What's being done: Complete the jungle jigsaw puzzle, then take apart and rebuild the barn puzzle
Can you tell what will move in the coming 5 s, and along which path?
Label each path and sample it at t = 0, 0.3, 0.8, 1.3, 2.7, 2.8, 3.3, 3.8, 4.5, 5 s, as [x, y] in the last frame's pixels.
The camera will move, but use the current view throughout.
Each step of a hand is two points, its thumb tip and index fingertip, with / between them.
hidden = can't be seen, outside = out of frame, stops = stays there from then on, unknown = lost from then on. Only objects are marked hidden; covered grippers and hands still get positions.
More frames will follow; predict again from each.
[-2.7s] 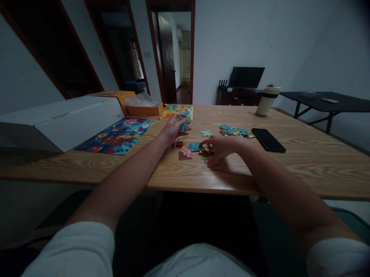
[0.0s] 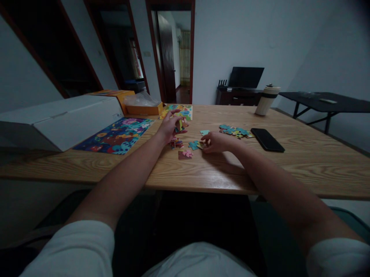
stack of puzzle pieces: [180, 125] [181, 125] [181, 126] [188, 131] [179, 122] [179, 122] [183, 127] [190, 134] [179, 142] [178, 140]
pale green puzzle piece: [205, 132] [205, 132] [205, 132] hidden [209, 144] [209, 145] [209, 147] [201, 150] [188, 155] [190, 154]
left hand: [183, 118]/[180, 111] [184, 117]/[181, 111] [184, 118]/[182, 113] [193, 116]/[196, 123] [183, 123]/[180, 114] [183, 123]/[181, 114] unknown
right hand: [204, 152]/[201, 146] [194, 150]/[194, 144] [196, 151]/[194, 137] [193, 138]/[195, 130] [210, 152]/[208, 143] stops

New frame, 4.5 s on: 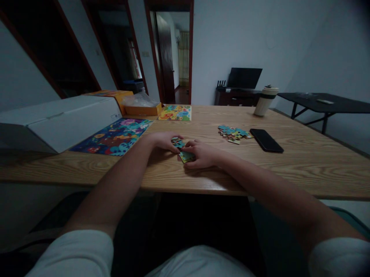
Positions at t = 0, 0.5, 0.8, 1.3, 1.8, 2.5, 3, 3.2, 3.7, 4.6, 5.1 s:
stack of puzzle pieces: [177, 142] [177, 141] [181, 141] [180, 142] [180, 139] [180, 143] [181, 141] [182, 141] [190, 138] [193, 138] [190, 137]
pile of loose puzzle pieces: [233, 134] [233, 134] [233, 134] [233, 134] [233, 134] [233, 134] [233, 134] [233, 134] [233, 134] [216, 133] [202, 140]
pink and brown puzzle piece: [180, 158] [178, 155] [178, 158] [173, 158] [174, 160] [180, 161] [185, 151] [190, 147] hidden hidden hidden
pale green puzzle piece: [187, 156] [189, 155] [190, 155] [183, 156] [182, 158] [188, 159] [192, 149] [196, 144] hidden hidden hidden
left hand: [179, 153]/[184, 139] [176, 150]/[182, 140] [176, 149]/[185, 135] [184, 141]/[183, 136] [181, 144]/[181, 132] [185, 140]/[180, 144] [185, 148]/[185, 142] [187, 148]/[190, 138] [195, 143]/[196, 135] [193, 137]/[194, 131] [189, 130]/[187, 128]
right hand: [186, 167]/[180, 154] [187, 165]/[186, 156] [187, 165]/[186, 154] [179, 162]/[175, 155] [181, 168]/[173, 161] [185, 171]/[185, 158] [189, 159]/[187, 146] [194, 149]/[192, 142] [193, 144]/[193, 136] [212, 131]/[219, 133] [204, 129]/[206, 124]

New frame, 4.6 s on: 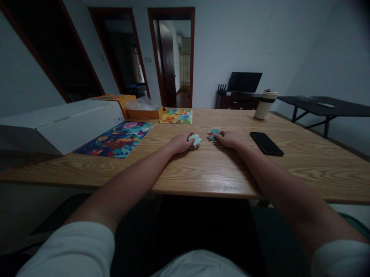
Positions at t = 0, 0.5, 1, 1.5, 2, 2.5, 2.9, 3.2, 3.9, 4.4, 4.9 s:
pile of loose puzzle pieces: [216, 136] [203, 143] [201, 142] [203, 139] [202, 138] [202, 138] [202, 138] [202, 138] [204, 135] [206, 134] [202, 135]
red and white puzzle piece: hidden hidden hidden hidden hidden hidden hidden hidden [173, 146] [190, 153] [190, 153]
left hand: [194, 140]/[195, 134] [190, 133]/[188, 131] [200, 152]/[199, 136] [191, 150]/[191, 132] [185, 143]/[187, 135] [184, 139]/[185, 132] [183, 142]/[184, 133] [181, 142]/[183, 129] [169, 153]/[176, 144] [188, 146]/[190, 138] [183, 136]/[182, 133]
right hand: [213, 134]/[219, 136] [205, 132]/[206, 128] [203, 154]/[201, 136] [217, 137]/[218, 128] [223, 150]/[223, 142] [220, 142]/[224, 136] [220, 141]/[222, 133] [218, 139]/[219, 132] [192, 149]/[188, 146] [199, 143]/[195, 141] [195, 155]/[195, 152]

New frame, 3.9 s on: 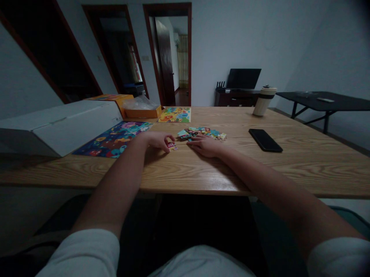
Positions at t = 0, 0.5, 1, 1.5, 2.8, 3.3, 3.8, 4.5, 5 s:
red and white puzzle piece: [171, 145] [189, 152] stops
light blue puzzle piece: [183, 133] [183, 133] [183, 133] [197, 138] [210, 148] stops
lime and orange puzzle piece: hidden hidden hidden hidden hidden [192, 133] [173, 142] hidden hidden
pink patterned puzzle piece: hidden hidden hidden hidden hidden hidden hidden [184, 131] [176, 137]
left hand: [167, 152]/[175, 143] [186, 145]/[188, 137] [182, 135]/[181, 132] [192, 141]/[194, 134] [185, 140]/[188, 137] [186, 133]/[188, 128] [171, 134]/[176, 136] [182, 128]/[182, 130] [173, 133]/[175, 132]
right hand: [191, 148]/[186, 145] [198, 142]/[194, 139] [194, 154]/[194, 150] [201, 134]/[199, 130] [208, 141]/[206, 142] [201, 143]/[200, 142] [203, 148]/[202, 145] [206, 147]/[203, 145] [206, 143]/[205, 141]

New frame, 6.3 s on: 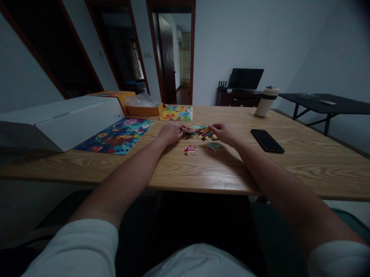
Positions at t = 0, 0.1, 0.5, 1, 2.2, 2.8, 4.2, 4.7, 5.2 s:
red and white puzzle piece: [190, 150] [190, 150] [190, 150] [189, 150] [188, 151] [185, 152] [180, 152] [179, 152] [188, 156]
red striped puzzle piece: [206, 133] [206, 133] [201, 140] [199, 148] [196, 153] [194, 152] [194, 153] [192, 154] [202, 157]
light blue puzzle piece: [213, 146] [213, 146] [213, 146] [213, 146] [213, 146] [213, 146] [213, 146] [210, 146] [202, 142]
left hand: [183, 131]/[185, 129] [183, 132]/[185, 129] [190, 147]/[191, 144] [189, 153]/[187, 149] [184, 154]/[182, 151] [189, 151]/[182, 150] [188, 155]/[181, 150] [188, 154]/[179, 150] [195, 157]/[187, 153]
right hand: [208, 126]/[208, 133] [208, 127]/[207, 133] [201, 133]/[203, 140] [202, 144]/[208, 149] [196, 157]/[199, 150] [198, 155]/[197, 152] [210, 136]/[210, 133] [211, 152]/[211, 147] [203, 147]/[206, 140]

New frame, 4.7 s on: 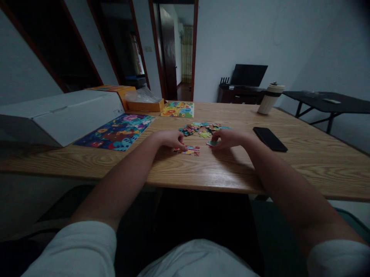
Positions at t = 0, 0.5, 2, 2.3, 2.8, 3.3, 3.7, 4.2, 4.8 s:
red and white puzzle piece: [180, 149] [189, 153] [189, 155] [189, 155] [189, 155] [188, 155] [187, 153] [183, 149] [183, 149]
red striped puzzle piece: [193, 151] [203, 155] [203, 155] [203, 155] [203, 155] [200, 156] [201, 153] [197, 150] [197, 150]
light blue puzzle piece: [213, 143] [205, 139] [202, 145] [201, 145] [201, 144] [202, 144] [211, 137] hidden hidden
left hand: [189, 151]/[180, 147] [197, 154]/[188, 150] [199, 157]/[201, 143] [200, 155]/[201, 139] [200, 156]/[202, 136] [201, 156]/[202, 136] [197, 154]/[199, 130] [191, 131]/[185, 126] [191, 126]/[191, 125]
right hand: [212, 150]/[213, 145] [205, 144]/[208, 137] [206, 148]/[205, 144] [205, 150]/[205, 145] [203, 147]/[204, 144] [202, 150]/[203, 143] [211, 137]/[208, 135] [213, 137]/[212, 136] [206, 135]/[205, 136]

